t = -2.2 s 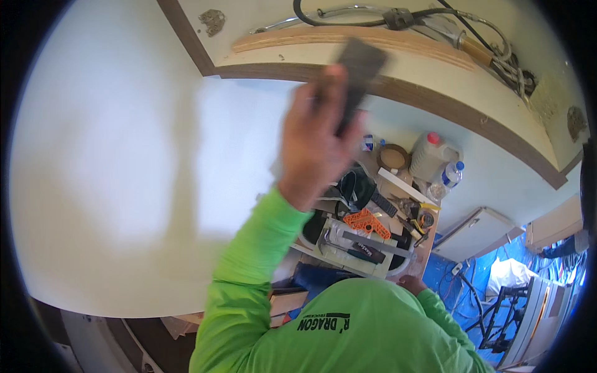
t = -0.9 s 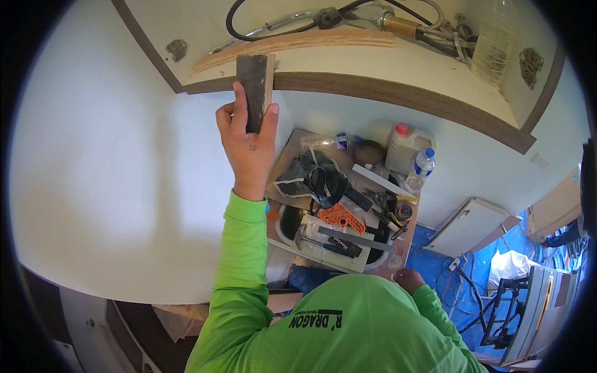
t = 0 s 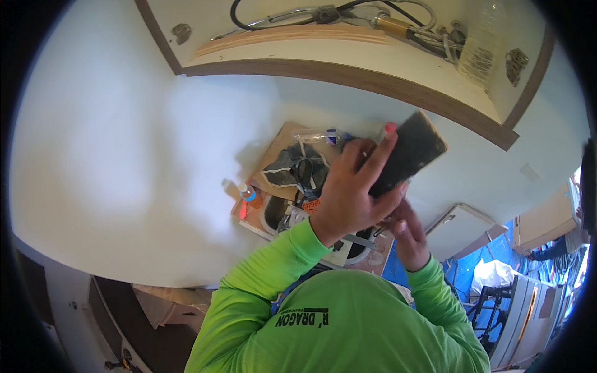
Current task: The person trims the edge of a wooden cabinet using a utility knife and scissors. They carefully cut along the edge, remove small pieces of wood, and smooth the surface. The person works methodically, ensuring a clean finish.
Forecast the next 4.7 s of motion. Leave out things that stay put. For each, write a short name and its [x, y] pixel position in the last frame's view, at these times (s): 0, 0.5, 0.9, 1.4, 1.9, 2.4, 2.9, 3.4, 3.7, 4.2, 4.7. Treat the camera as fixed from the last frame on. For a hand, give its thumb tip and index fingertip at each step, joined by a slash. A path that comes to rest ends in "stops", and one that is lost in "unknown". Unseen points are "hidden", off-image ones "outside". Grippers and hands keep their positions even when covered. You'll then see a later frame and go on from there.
dark-faced wooden sanding block: [407, 154] [473, 173] [477, 153] [419, 105] [333, 69] [519, 165] [488, 148] [422, 100] [470, 133] [467, 127] [427, 109]
left hand: [397, 186]/[391, 132] [363, 145]/[360, 92] [228, 57]/[232, 34] [213, 38]/[220, 20] [215, 39]/[216, 20] [222, 39]/[219, 18] [222, 40]/[220, 18] [224, 40]/[221, 16] [223, 40]/[220, 15] [224, 42]/[221, 17] [232, 43]/[227, 15]
right hand: [401, 219]/[389, 196] [487, 185]/[493, 159] [455, 158]/[511, 139] [393, 120]/[464, 102] [315, 98]/[372, 51] [506, 169]/[540, 124] [467, 149]/[489, 114] [402, 110]/[422, 72] [453, 131]/[472, 97] [454, 132]/[470, 94] [414, 121]/[433, 74]

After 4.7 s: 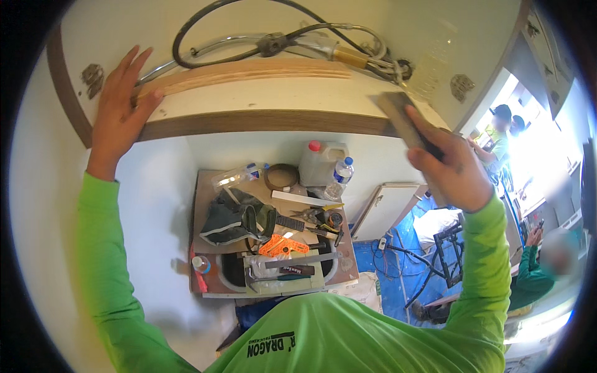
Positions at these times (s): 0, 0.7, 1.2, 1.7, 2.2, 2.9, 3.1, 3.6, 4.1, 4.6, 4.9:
dark-faced wooden sanding block: [417, 142] [331, 129] [418, 146] [418, 121] [274, 102] [116, 126] [122, 127] [157, 142] [363, 273] [355, 260] [348, 259]
left hand: [155, 90]/[149, 50] [153, 90]/[146, 50] [154, 88]/[148, 51] [202, 133]/[194, 102] [129, 175]/[124, 164] [128, 172]/[127, 160] [128, 174]/[125, 162] [128, 180]/[122, 166] [165, 136]/[120, 114] [131, 147]/[98, 133] [141, 144]/[104, 130]
right hand: [413, 155]/[411, 110] [333, 150]/[323, 101] [415, 159]/[414, 107] [427, 150]/[399, 63] [281, 123]/[246, 72] [121, 132]/[108, 117] [124, 133]/[110, 116] [167, 156]/[145, 133] [354, 268]/[350, 254] [350, 248]/[340, 234] [340, 253]/[333, 229]

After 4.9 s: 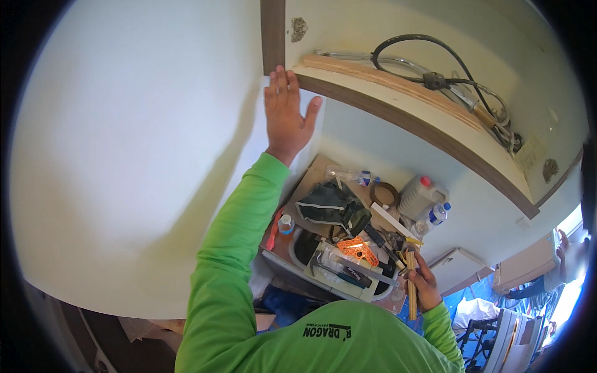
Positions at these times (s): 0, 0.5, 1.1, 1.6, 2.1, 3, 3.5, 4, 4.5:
dark-faced wooden sanding block: [412, 284] [386, 226] [297, 108] [299, 108] [291, 104] [294, 105] [398, 167] [430, 294] [426, 290]
left hand: [318, 100]/[292, 72] [263, 121]/[260, 113] [288, 145]/[277, 109] [310, 161]/[283, 111] [295, 151]/[277, 108] [295, 151]/[279, 107] [298, 155]/[284, 111] [405, 141]/[402, 97] [500, 210]/[519, 190]
right hand: [410, 275]/[414, 254] [390, 200]/[392, 175] [312, 68]/[320, 65] [312, 69]/[323, 67] [310, 72]/[328, 71] [310, 73]/[329, 70] [435, 131]/[441, 123] [454, 282]/[453, 279] [449, 278]/[447, 274]

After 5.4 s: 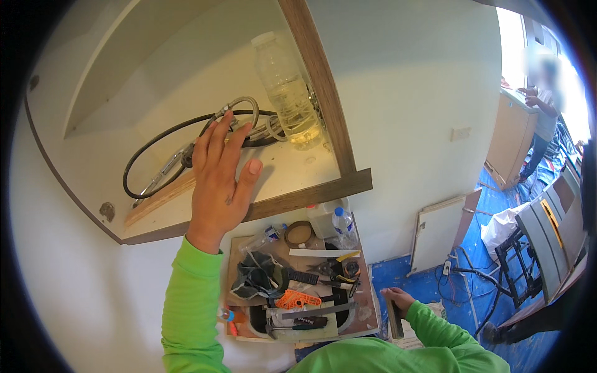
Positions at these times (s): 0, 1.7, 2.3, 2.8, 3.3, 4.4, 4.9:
dark-faced wooden sanding block: [394, 315] [354, 315] stops
left hand: [260, 160]/[246, 127] [202, 240]/[177, 235] [134, 234]/[138, 228] [165, 228]/[172, 224] [215, 236]/[223, 241] [290, 346]/[294, 353] [285, 321]/[291, 327]
right hand: [383, 291]/[382, 293] [381, 305]/[388, 289] [420, 309]/[425, 301] [412, 307]/[416, 300] [410, 308]/[413, 302] [365, 320]/[370, 325] [383, 324]/[385, 325]

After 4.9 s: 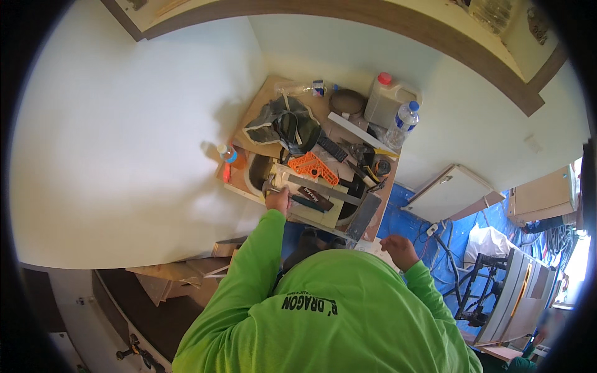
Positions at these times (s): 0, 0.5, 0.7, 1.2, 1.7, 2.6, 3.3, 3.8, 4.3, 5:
claw hammer with teal grip: [293, 197] [274, 212] [270, 207] [326, 201] [414, 195] [491, 174] [503, 202] [505, 211] [507, 208] [512, 218]
left hand: [285, 186]/[286, 195] [272, 194]/[267, 195] [274, 196]/[267, 190] [328, 192]/[324, 179] [360, 166]/[359, 151] [453, 50]/[449, 12] [457, 67]/[454, 26] [500, 85]/[494, 85] [502, 85]/[495, 94] [500, 96]/[508, 89]
right hand: [382, 243]/[382, 246] [378, 240]/[379, 243] [375, 236]/[374, 240] [350, 216]/[342, 213] [395, 182]/[386, 171] [471, 153]/[465, 146] [484, 190]/[468, 171] [479, 197]/[473, 190] [482, 195]/[473, 180] [481, 207]/[479, 192]

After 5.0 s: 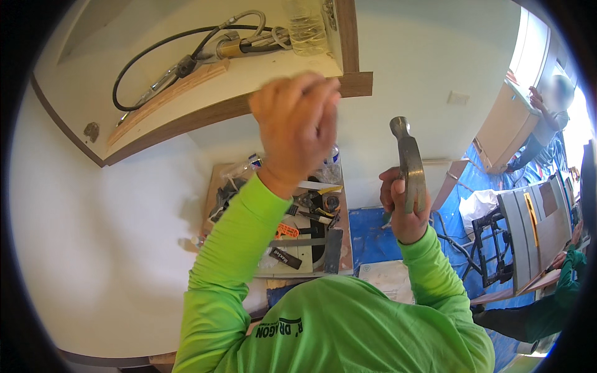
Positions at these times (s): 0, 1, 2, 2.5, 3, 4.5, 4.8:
claw hammer with teal grip: [406, 182] [379, 167] [265, 156] [208, 155] [156, 172] [320, 284] [316, 275]
left hand: [338, 100]/[338, 91] [261, 89]/[267, 70] [119, 146]/[117, 129] [97, 141]/[82, 132] [93, 142]/[80, 133] [93, 141]/[83, 133] [170, 223]/[177, 222]
right hand: [391, 190]/[381, 180] [369, 166]/[352, 160] [262, 163]/[262, 160] [202, 165]/[206, 166] [154, 179]/[162, 180] [315, 290]/[320, 287] [314, 280]/[316, 277]

